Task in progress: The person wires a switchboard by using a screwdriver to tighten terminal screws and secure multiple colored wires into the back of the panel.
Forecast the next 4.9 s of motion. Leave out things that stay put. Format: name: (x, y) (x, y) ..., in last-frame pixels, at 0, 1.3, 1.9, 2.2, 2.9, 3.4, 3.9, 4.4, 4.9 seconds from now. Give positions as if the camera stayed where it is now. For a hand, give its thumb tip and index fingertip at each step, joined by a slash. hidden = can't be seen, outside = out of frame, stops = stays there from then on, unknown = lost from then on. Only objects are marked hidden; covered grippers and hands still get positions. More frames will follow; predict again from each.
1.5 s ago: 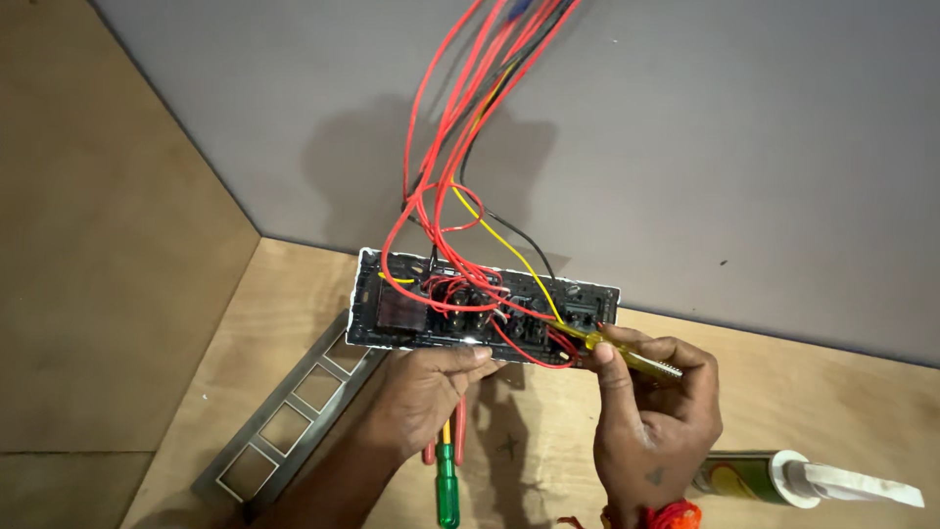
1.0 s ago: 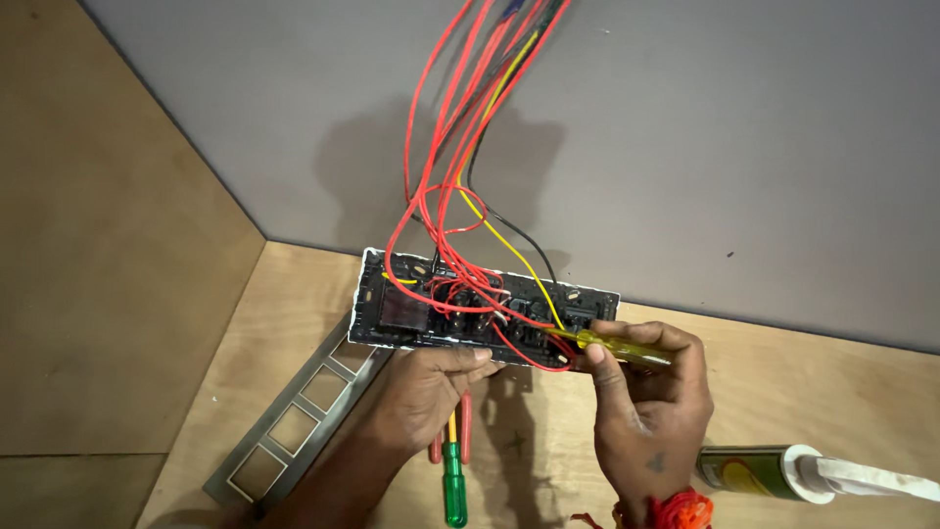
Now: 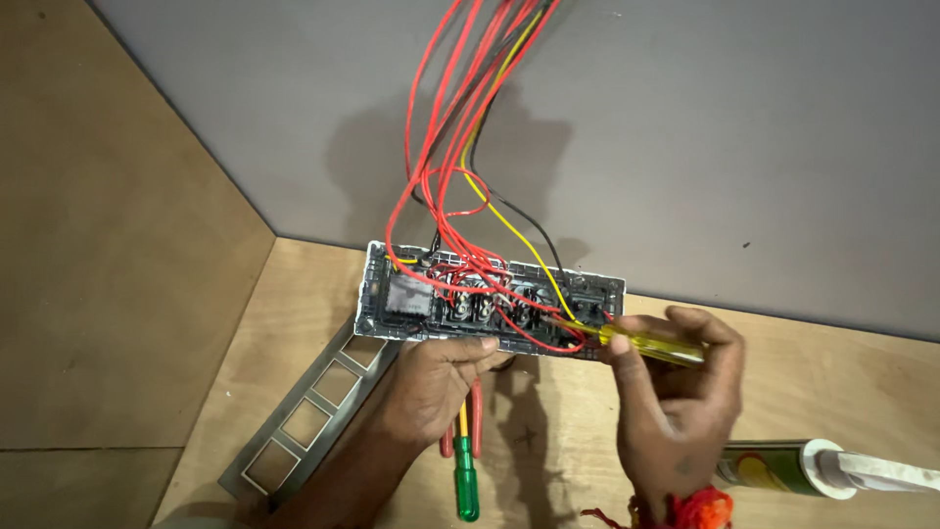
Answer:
black switchboard panel with attached wires: (489, 303) (471, 299) (474, 302) (472, 302) (468, 298) (489, 313) (501, 329) (537, 363) (535, 343)
yellow tester screwdriver: (637, 342) (661, 348) (638, 351) (641, 343) (604, 342) (626, 344) (593, 343) (673, 316) (500, 375)
left hand: (489, 339)/(494, 309) (482, 330)/(471, 287) (484, 333)/(478, 294) (483, 336)/(474, 290) (496, 338)/(478, 287) (485, 344)/(487, 313) (500, 369)/(507, 344) (527, 412)/(536, 371) (508, 364)/(531, 361)
right hand: (619, 343)/(666, 318) (636, 348)/(689, 308) (627, 346)/(668, 306) (621, 340)/(669, 306) (591, 347)/(636, 299) (607, 347)/(682, 294) (559, 343)/(587, 315) (646, 292)/(662, 297) (466, 350)/(470, 322)

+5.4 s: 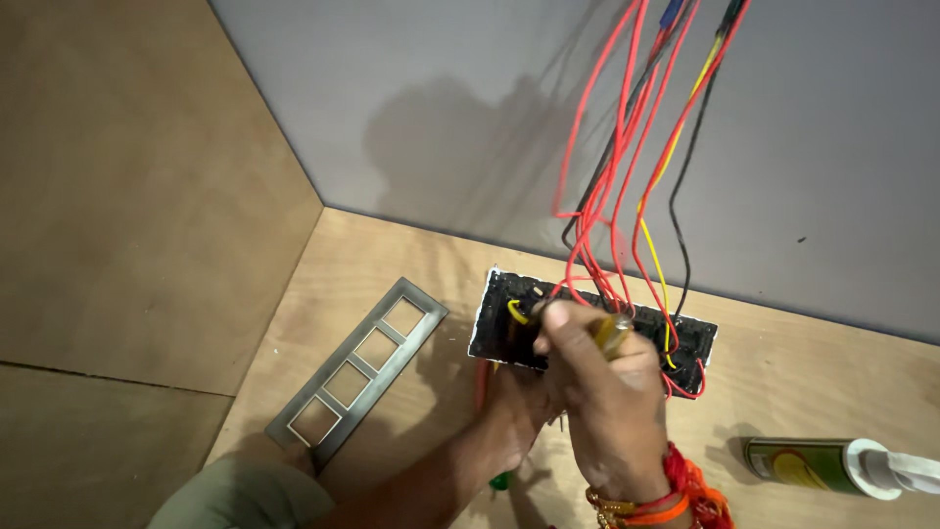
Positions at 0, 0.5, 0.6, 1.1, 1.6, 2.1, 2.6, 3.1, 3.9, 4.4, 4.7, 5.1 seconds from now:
black switchboard panel with attached wires: (590, 323) (587, 321) (588, 313) (588, 321) (590, 322) (576, 298) (562, 289) (568, 292) (578, 292) stops
yellow tester screwdriver: (609, 335) (557, 371) (598, 350) (535, 349) (556, 350) (640, 327) (743, 295) (757, 303) (703, 311) stops
left hand: (568, 359)/(576, 352) (566, 363)/(582, 361) (559, 326)/(577, 322) (550, 342)/(560, 342) (542, 344)/(563, 341) (564, 337)/(579, 320) (536, 314)/(552, 315) (549, 322)/(562, 318) (559, 325)/(565, 303) (563, 323)/(572, 313) stops
right hand: (562, 315)/(545, 332) (503, 360)/(523, 360) (545, 326)/(554, 322) (508, 349)/(510, 321) (544, 359)/(524, 328) (596, 311)/(612, 285) (718, 311)/(733, 279) (740, 300)/(811, 267) (685, 299)/(738, 294) (677, 303)/(719, 298) (678, 301)/(719, 293) (682, 299)/(727, 292)

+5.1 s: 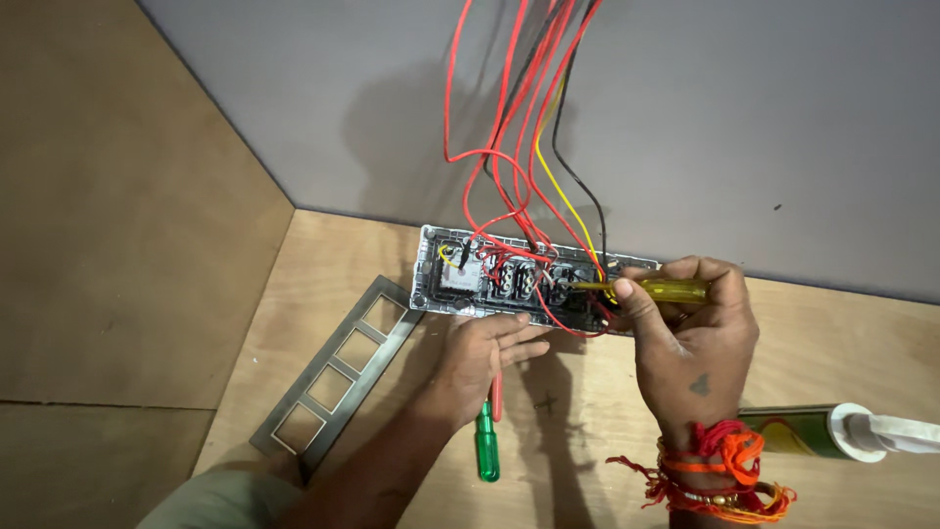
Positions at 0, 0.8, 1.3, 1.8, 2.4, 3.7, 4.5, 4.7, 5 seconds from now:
left hand: (522, 315)/(535, 301) (517, 316)/(536, 309) (523, 318)/(535, 304) (520, 318)/(529, 308) (516, 319)/(530, 310) stops
right hand: (626, 282)/(666, 271) (621, 274)/(655, 269) (620, 274)/(658, 269) (613, 277)/(651, 269) (637, 288)/(664, 276) (641, 266)/(668, 255) (644, 286)/(687, 259) (643, 287)/(682, 260) (641, 284)/(677, 260)

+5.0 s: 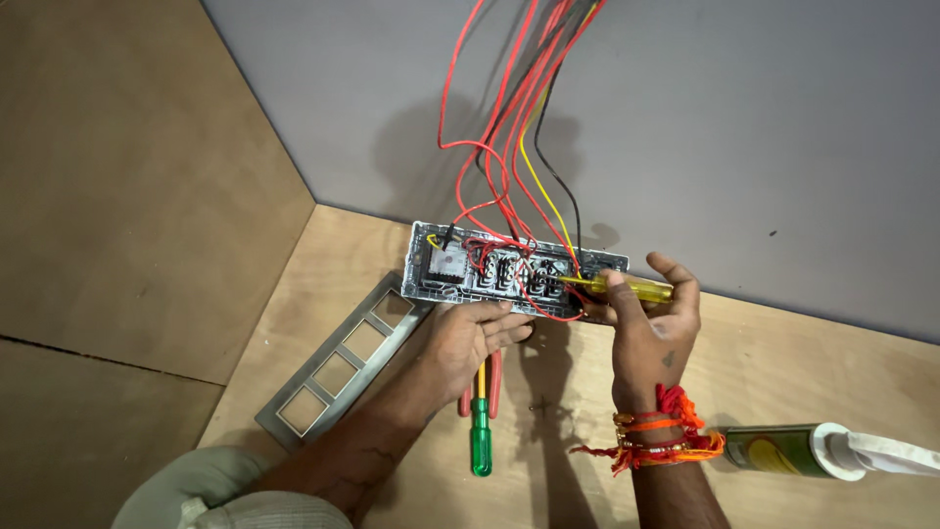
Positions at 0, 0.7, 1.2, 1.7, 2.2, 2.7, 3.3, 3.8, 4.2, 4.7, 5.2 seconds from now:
yellow tester screwdriver: (623, 287) (628, 292) (673, 290) (672, 291) (674, 292) (644, 289) (616, 285) stops
right hand: (615, 275)/(651, 256) (624, 280)/(660, 258) (684, 278)/(722, 264) (679, 277)/(719, 263) (673, 278)/(715, 264) (656, 269)/(686, 250) (596, 285)/(653, 241) (608, 293)/(655, 254) (605, 296)/(649, 254) (604, 294)/(647, 251) (605, 290)/(650, 246)

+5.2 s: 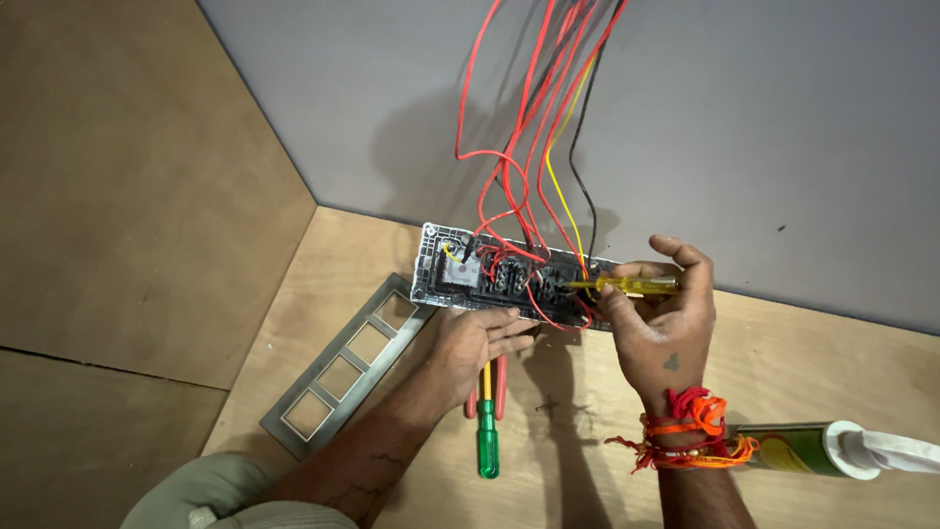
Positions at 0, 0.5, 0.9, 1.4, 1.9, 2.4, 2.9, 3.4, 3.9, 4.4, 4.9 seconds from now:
yellow tester screwdriver: (624, 285) (624, 285) (623, 286) (621, 278) (603, 281) (601, 281) (600, 280) (601, 280) (609, 282) (555, 300) (566, 292)
right hand: (612, 287)/(656, 241) (610, 288)/(655, 243) (610, 286)/(657, 243) (604, 281)/(656, 234) (586, 290)/(623, 234) (578, 290)/(618, 237) (580, 288)/(614, 244) (581, 286)/(617, 245) (590, 283)/(629, 248) (542, 303)/(572, 293) (553, 294)/(586, 285)

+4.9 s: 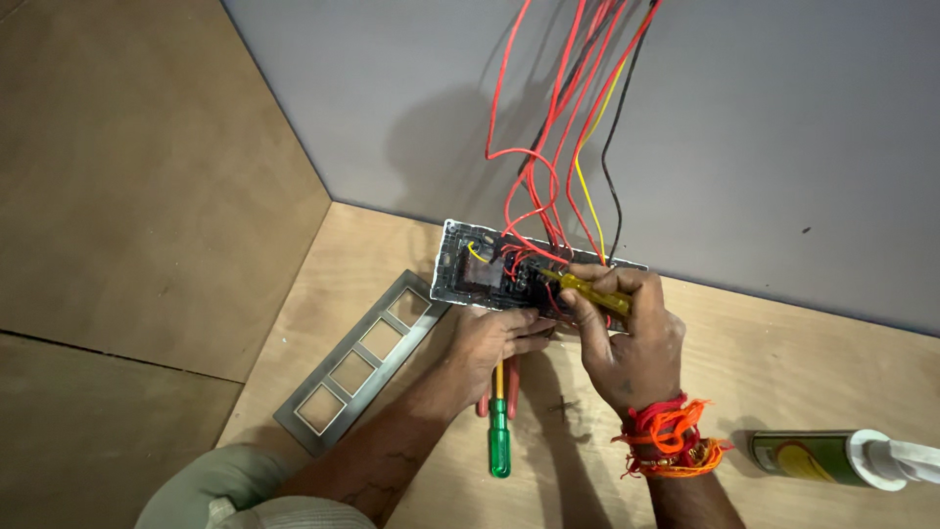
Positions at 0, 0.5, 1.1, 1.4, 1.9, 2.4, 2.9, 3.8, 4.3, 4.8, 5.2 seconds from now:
yellow tester screwdriver: (586, 289) (601, 297) (625, 292) (616, 301) (610, 300) (637, 306) (613, 294) (671, 278) (672, 290) (660, 292) (660, 284)
right hand: (572, 291)/(607, 283) (586, 292)/(617, 278) (605, 284)/(639, 267) (593, 297)/(617, 284) (589, 298)/(608, 282) (617, 292)/(632, 292) (595, 298)/(610, 289) (664, 262)/(689, 266) (672, 271)/(692, 275) (655, 273)/(678, 278) (640, 268)/(663, 275)

